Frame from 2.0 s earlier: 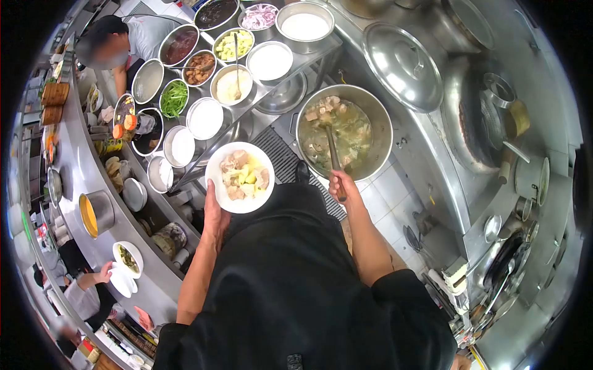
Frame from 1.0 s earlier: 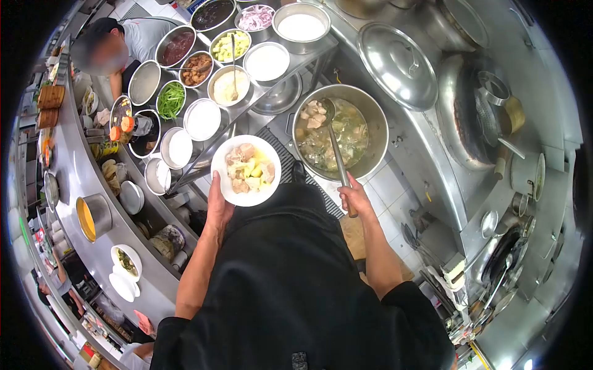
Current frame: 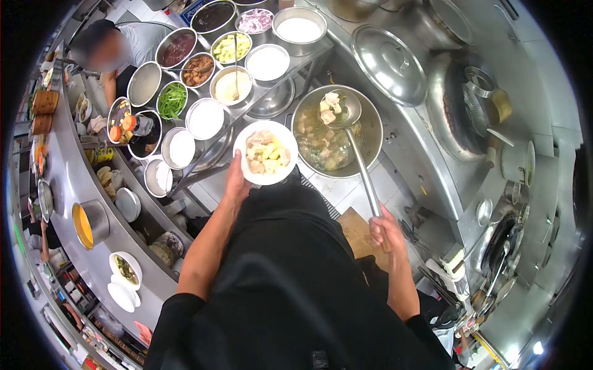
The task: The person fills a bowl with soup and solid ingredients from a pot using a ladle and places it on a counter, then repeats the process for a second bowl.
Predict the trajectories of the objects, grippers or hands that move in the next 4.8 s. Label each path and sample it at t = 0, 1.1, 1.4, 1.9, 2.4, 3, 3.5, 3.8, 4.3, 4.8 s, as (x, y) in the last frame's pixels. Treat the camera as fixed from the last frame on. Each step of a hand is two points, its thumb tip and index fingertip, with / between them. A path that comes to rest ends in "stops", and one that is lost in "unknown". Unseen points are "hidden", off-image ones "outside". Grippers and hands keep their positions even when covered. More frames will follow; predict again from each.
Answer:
white bowl of meat soup: (265, 152) (288, 132) (270, 147) (257, 169) (257, 168) (257, 167) (267, 165) hidden hidden hidden
long steel ladle with wooden handle: (360, 162) (378, 164) (370, 168) (349, 164) (357, 171) (363, 178) (364, 181) (362, 180) (368, 172) (368, 164)
left hand: (238, 150)/(252, 147) (261, 128)/(275, 126) (245, 142)/(260, 138) (232, 164)/(242, 159) unknown
right hand: (375, 218)/(373, 199) (391, 243)/(401, 211) (379, 210)/(380, 190) (356, 189)/(355, 189) (369, 190)/(361, 178) (374, 201)/(367, 186) (371, 204)/(364, 192) (369, 204)/(363, 195) (375, 199)/(371, 183) (379, 193)/(376, 174)

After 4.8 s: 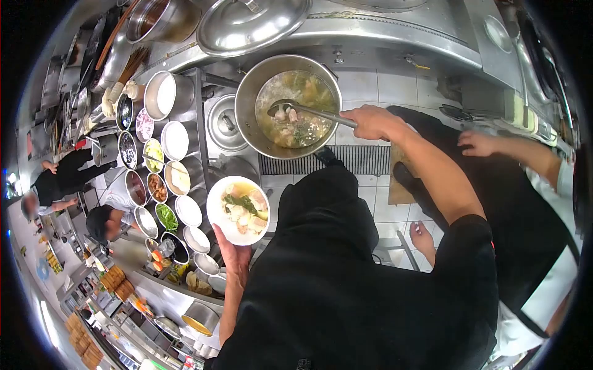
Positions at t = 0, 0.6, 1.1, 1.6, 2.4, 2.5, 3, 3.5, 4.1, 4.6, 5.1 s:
white bowl of meat soup: hidden (238, 213) (239, 211) (240, 210) (236, 208) (235, 209) (234, 209) (235, 204) (235, 198) stops
long steel ladle with wooden handle: (323, 115) (325, 126) (326, 129) (326, 128) (319, 152) (321, 152) (334, 141) (343, 153) (349, 181) (349, 187) (349, 191)
right hand: (362, 128)/(343, 113) (357, 135)/(343, 125) (355, 138)/(341, 126) (354, 138)/(342, 129) (359, 178)/(348, 162) (361, 181)/(349, 163) (373, 176)/(360, 155) (372, 196)/(360, 169) (372, 224)/(362, 195) (372, 229)/(364, 199) (375, 236)/(367, 205)

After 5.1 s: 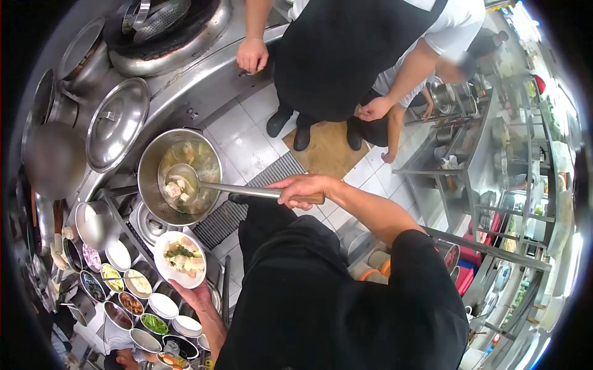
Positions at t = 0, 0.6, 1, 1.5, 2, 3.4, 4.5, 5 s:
white bowl of meat soup: (180, 259) (184, 258) (177, 238) (168, 223) (164, 220) (170, 269) (172, 266) (170, 260)
long steel ladle with wooden handle: (238, 189) (219, 193) (203, 228) (179, 255) (173, 243) (184, 202) (182, 202) (189, 219)
left hand: (168, 280)/(174, 265) (172, 279)/(179, 262) (166, 259)/(171, 243) (152, 241)/(157, 224) (149, 242)/(156, 224) (163, 295)/(167, 277) (164, 292)/(168, 274) (162, 284)/(166, 266)
right hand: (282, 202)/(264, 189) (285, 205)/(267, 190) (306, 238)/(282, 213) (288, 262)/(259, 234) (287, 255)/(261, 228) (222, 180)/(214, 176) (233, 177)/(224, 170) (258, 202)/(244, 189)

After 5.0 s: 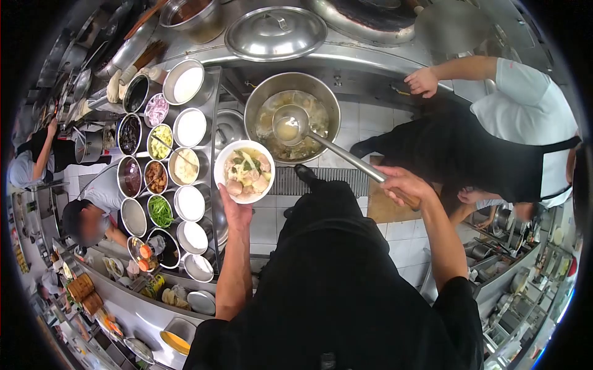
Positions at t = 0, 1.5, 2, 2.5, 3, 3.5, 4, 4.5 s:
white bowl of meat soup: (245, 171) (250, 169) (249, 189) (252, 188) (254, 181) (250, 183) (257, 190) (260, 196)
long steel ladle with wooden handle: (343, 153) (356, 168) (310, 151) (317, 156) (328, 154) stops
left hand: (219, 184)/(232, 172) (225, 180)/(238, 168) (222, 202)/(237, 187) (227, 199)/(238, 186) (228, 192)/(241, 180) (221, 196)/(235, 180) (227, 204)/(241, 187) (230, 210)/(245, 191)
right hand: (383, 186)/(371, 168) (361, 213)/(361, 184) (306, 172)/(306, 168) (303, 166)/(304, 166) (348, 168)/(339, 171) (369, 207)/(366, 209) stops

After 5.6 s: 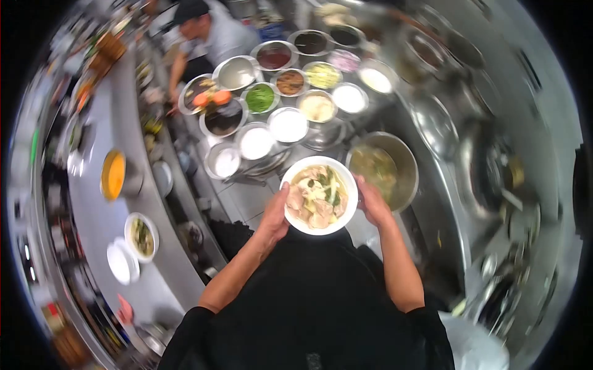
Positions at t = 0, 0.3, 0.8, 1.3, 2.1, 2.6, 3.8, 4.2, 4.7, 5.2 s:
white bowl of meat soup: (319, 195) (286, 206) (271, 220) (315, 193) (333, 182) (352, 168) (340, 168) (246, 223) (178, 287) (145, 307)
long steel ladle with wooden handle: (384, 219) (384, 219) (380, 203) (397, 193) (391, 201) (418, 204) (396, 205) (379, 202) (377, 193) (377, 193)
left hand: (285, 183)/(302, 185) (251, 213)/(267, 205) (241, 231)/(253, 218) (284, 193)/(295, 189) (309, 174)/(317, 175) (332, 158)/(338, 161) (313, 167)/(326, 165) (224, 244)/(233, 228) (182, 307)/(183, 291) (154, 322)/(157, 313)
right hand: (361, 176)/(348, 176) (316, 170)/(304, 179) (382, 211)/(381, 220) (399, 228)/(402, 217) (392, 232)/(390, 223) (423, 261)/(425, 243) (398, 236)/(402, 224) (390, 220)/(391, 220) (397, 206)/(402, 209) (239, 230)/(240, 224)

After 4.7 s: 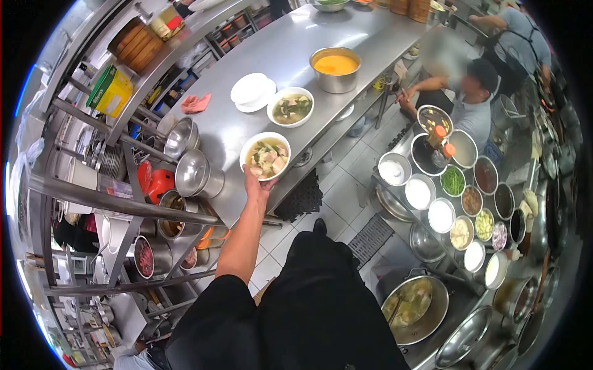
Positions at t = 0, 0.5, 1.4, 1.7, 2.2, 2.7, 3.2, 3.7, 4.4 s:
white bowl of meat soup: (265, 155) (223, 124) (211, 84) (214, 87) (210, 87) (210, 87) (210, 87) hidden hidden
white bowl of soup with leafy greens: (291, 107) (291, 107) (286, 91) (282, 77) (263, 61) (239, 68) (239, 68) hidden hidden
left hand: (246, 164)/(259, 161) (211, 136)/(220, 137) (207, 94)/(210, 95) (203, 90)/(206, 91) (226, 126)/(233, 129) (261, 219)/(265, 222) (251, 268)/(256, 271) (210, 295)/(216, 293) (175, 309)/(180, 307)
right hand: (388, 333)/(385, 337) (350, 204)/(352, 202) (294, 98)/(304, 97) (292, 83)/(299, 83) (272, 66)/(279, 64) (266, 56)/(266, 52) (227, 233)/(228, 233) (199, 289)/(202, 285) (145, 319)/(148, 318)

